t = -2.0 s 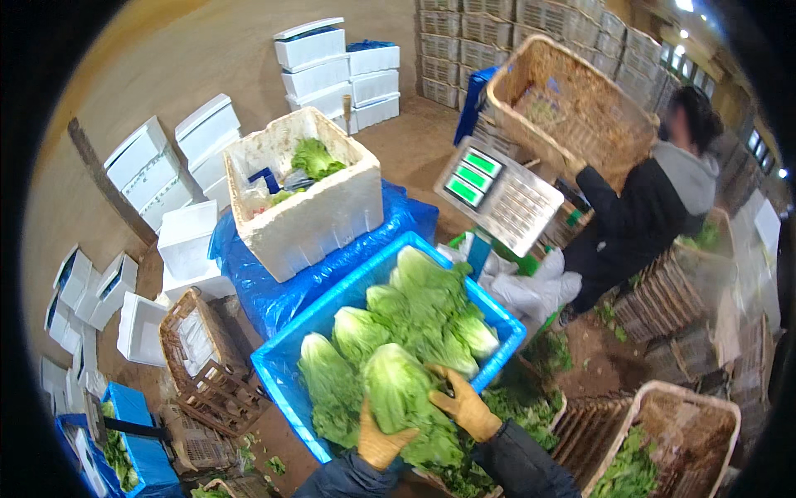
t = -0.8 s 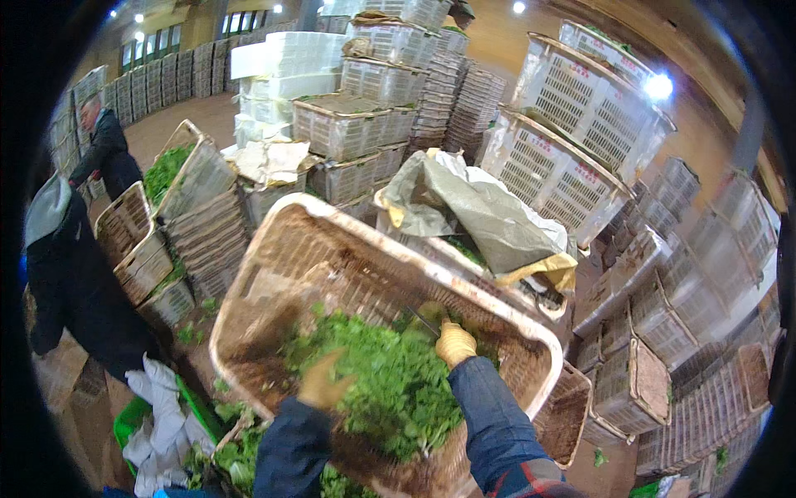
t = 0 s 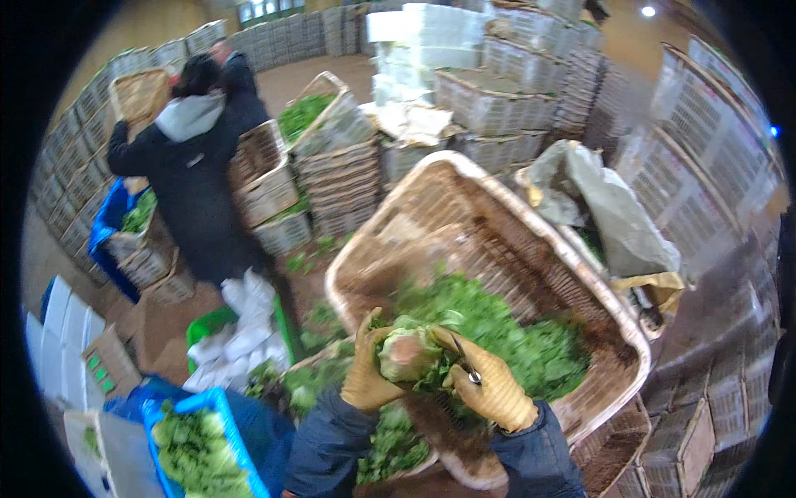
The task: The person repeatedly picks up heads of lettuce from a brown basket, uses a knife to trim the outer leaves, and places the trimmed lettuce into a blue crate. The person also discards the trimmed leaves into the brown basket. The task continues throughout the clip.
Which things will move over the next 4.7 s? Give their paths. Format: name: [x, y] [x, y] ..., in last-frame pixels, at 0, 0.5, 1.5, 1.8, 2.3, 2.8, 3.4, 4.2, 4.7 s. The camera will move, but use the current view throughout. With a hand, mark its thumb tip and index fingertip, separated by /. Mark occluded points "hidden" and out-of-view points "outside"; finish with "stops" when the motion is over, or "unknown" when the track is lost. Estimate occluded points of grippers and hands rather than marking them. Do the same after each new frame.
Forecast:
knife: [461, 355] [310, 495] [417, 400] [398, 394] [366, 383] [333, 370] [319, 435] [324, 417] [380, 425]
head of lettuce: [413, 357] [313, 497] [335, 434] [292, 422] [264, 435] [301, 407] [286, 448] [323, 474] [384, 479]
left hand: [424, 386]/[398, 332] outside/[284, 481] [276, 455]/[258, 423] [263, 440]/[254, 425] [229, 445]/[223, 428] [291, 442]/[298, 422] [311, 478]/[252, 432] [280, 457]/[289, 447] [292, 421]/[280, 410]
right hand: [456, 377]/[440, 333] [348, 495]/[323, 465] [399, 418]/[385, 409] [358, 412]/[355, 387] [317, 425]/[313, 420] [328, 411]/[318, 385] [311, 450]/[303, 415] [319, 454]/[313, 436] [374, 449]/[362, 444]

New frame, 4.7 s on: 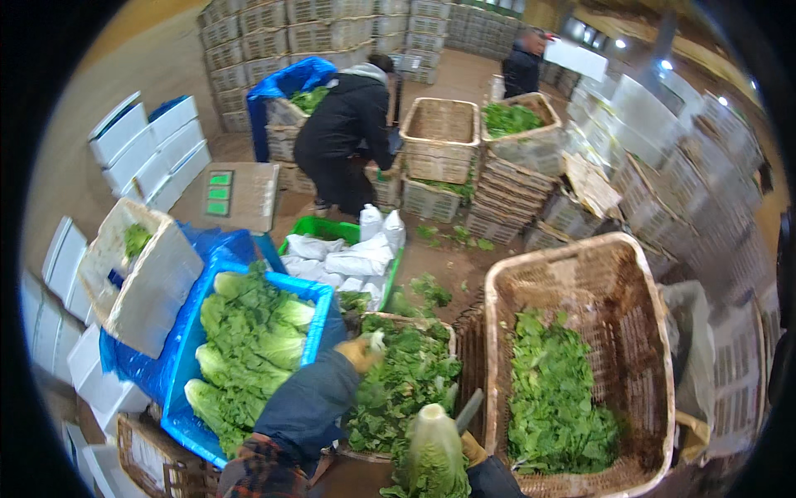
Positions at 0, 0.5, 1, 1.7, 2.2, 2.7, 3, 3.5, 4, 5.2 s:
knife: [469, 412] [246, 341] [232, 319] hidden hidden [496, 390] [384, 419] hidden hidden hidden
head of lettuce: [433, 458] [220, 393] [241, 359] hidden hidden hidden hidden hidden hidden hidden
small head of lettuce: hidden hidden hidden [580, 395] [589, 388] [431, 376] [358, 411] [374, 449] [434, 387] hidden
left hand: [384, 363]/[375, 347] [232, 403]/[194, 395] [241, 351]/[213, 351] [570, 388]/[579, 364] [578, 400]/[587, 373] [423, 396]/[409, 360] [356, 437]/[336, 399] [367, 470]/[353, 428] [391, 413]/[390, 357] [584, 401]/[603, 373]
right hand: [453, 429]/[436, 419] [233, 354]/[241, 338] [242, 329]/[238, 303] [597, 399]/[599, 399] [593, 393]/[609, 387] [495, 407]/[514, 370] [418, 432]/[419, 392] [454, 433]/[463, 401] [497, 382]/[479, 371] [583, 415]/[592, 431]

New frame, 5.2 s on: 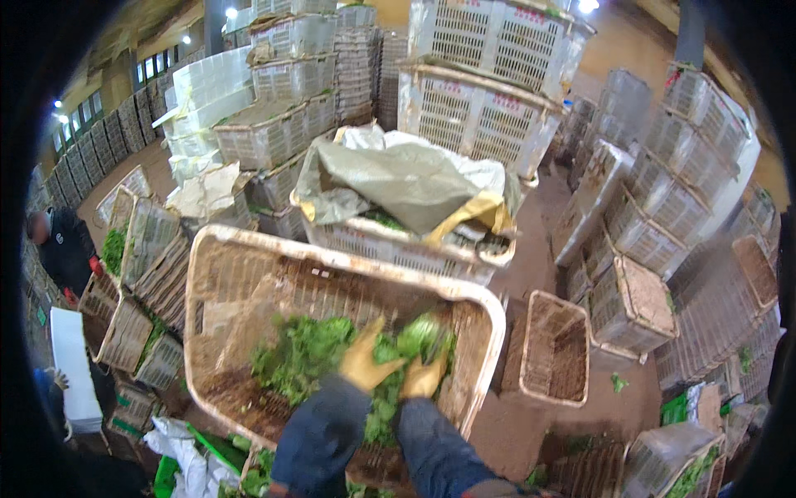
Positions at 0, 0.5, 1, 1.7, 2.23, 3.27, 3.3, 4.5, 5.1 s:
knife: hidden hidden hidden outside [291, 465] hidden hidden [320, 483] outside
head of lettuce: [420, 342] [347, 358] outside outside outside outside outside outside outside
left hand: [395, 363]/[377, 325] [315, 373]/[305, 361] outside outside outside outside outside outside outside
right hand: [421, 355]/[447, 349] [361, 438]/[358, 402] outside outside [308, 490]/[292, 497] outside outside outside outside

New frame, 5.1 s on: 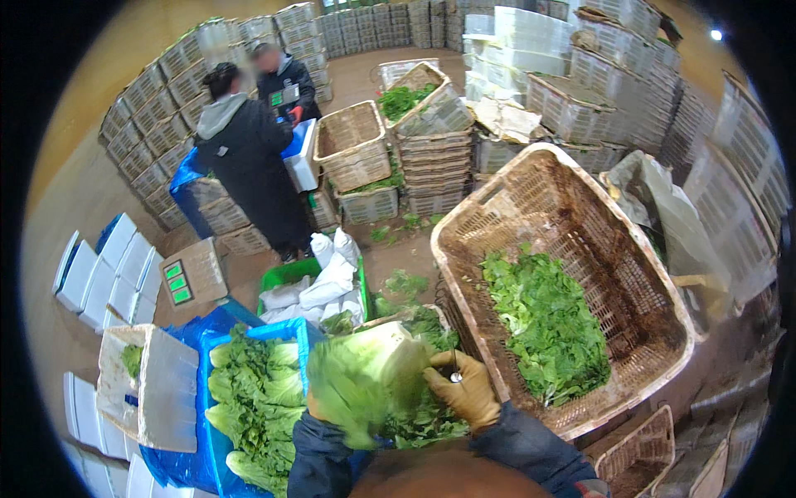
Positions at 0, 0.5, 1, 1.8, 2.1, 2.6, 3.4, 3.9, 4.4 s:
knife: [455, 369] [438, 337] [463, 356] [424, 348] [335, 391] [235, 429] [422, 304] [511, 236] [516, 229]
head of lettuce: [367, 380] [396, 370] [393, 397] [395, 384] [378, 386] [258, 485] hidden hidden hidden
left hand: [344, 366]/[358, 343] [410, 380]/[422, 362] [341, 381]/[344, 362] [352, 375]/[383, 373] [318, 421]/[278, 394] [274, 488]/[242, 495] [252, 448]/[231, 449] [355, 389]/[347, 377] [444, 367]/[439, 348]
right hand: [431, 376]/[432, 364] [423, 359]/[420, 326] [417, 387]/[410, 372] [416, 384]/[402, 351] [389, 364]/[385, 366] [250, 444]/[236, 417] [265, 431]/[241, 416] [516, 253]/[522, 239] [525, 245]/[521, 233]

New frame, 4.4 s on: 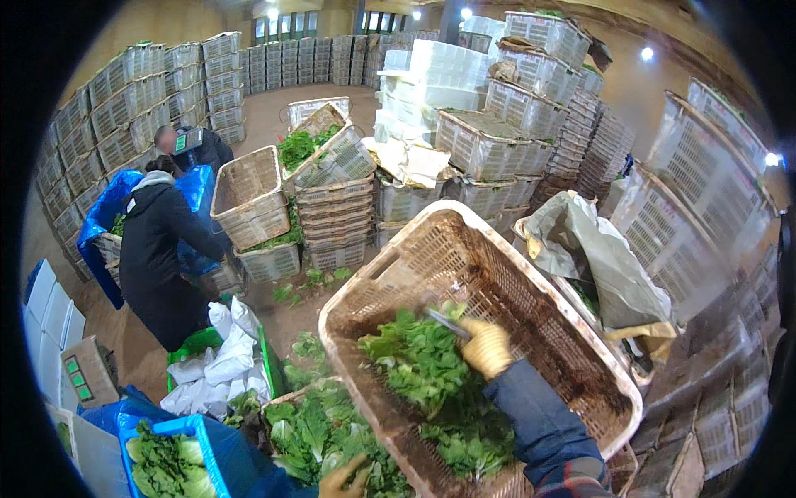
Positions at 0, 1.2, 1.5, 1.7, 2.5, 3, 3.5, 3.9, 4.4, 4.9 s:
knife: [449, 324] outside [347, 494] outside outside [347, 496] [376, 453] hidden hidden hidden
head of lettuce: [420, 359] outside outside outside outside outside outside outside outside outside
left hand: [365, 477]/[357, 457] outside outside outside outside outside outside/[266, 487] outside/[234, 462] outside/[287, 482] [194, 481]/[195, 454]
right hand: [459, 343]/[455, 328] outside/[325, 489] outside/[355, 493] outside/[347, 489] outside outside/[333, 486] [368, 475]/[349, 470] [315, 470]/[317, 442] [337, 438]/[342, 435] [370, 480]/[368, 457]

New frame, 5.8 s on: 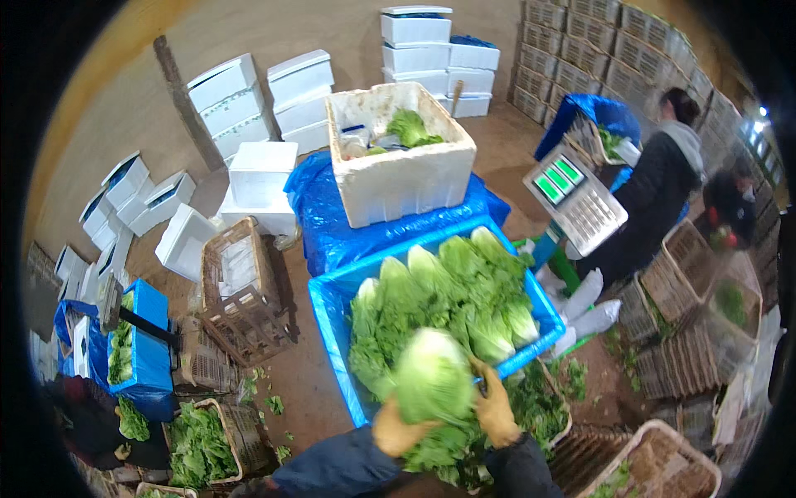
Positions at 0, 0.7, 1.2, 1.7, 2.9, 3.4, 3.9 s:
knife: [539, 443] [405, 339] hidden hidden [492, 489] [615, 492] [581, 471]
head of lettuce: [433, 396] [366, 331] [380, 343] [405, 363] stops
head of lettuce: hidden hidden outside outside [483, 479] [563, 473] [522, 431]
left hand: [438, 423]/[418, 382] [356, 309]/[351, 287] [479, 397]/[490, 383] outside/[580, 485] [459, 489]/[506, 458] [579, 423]/[590, 405] [501, 379]/[511, 391]
right hand: [471, 380]/[478, 361] [431, 358]/[439, 323] outside outside outside/[528, 486] [599, 496]/[595, 469] [574, 464]/[575, 451]

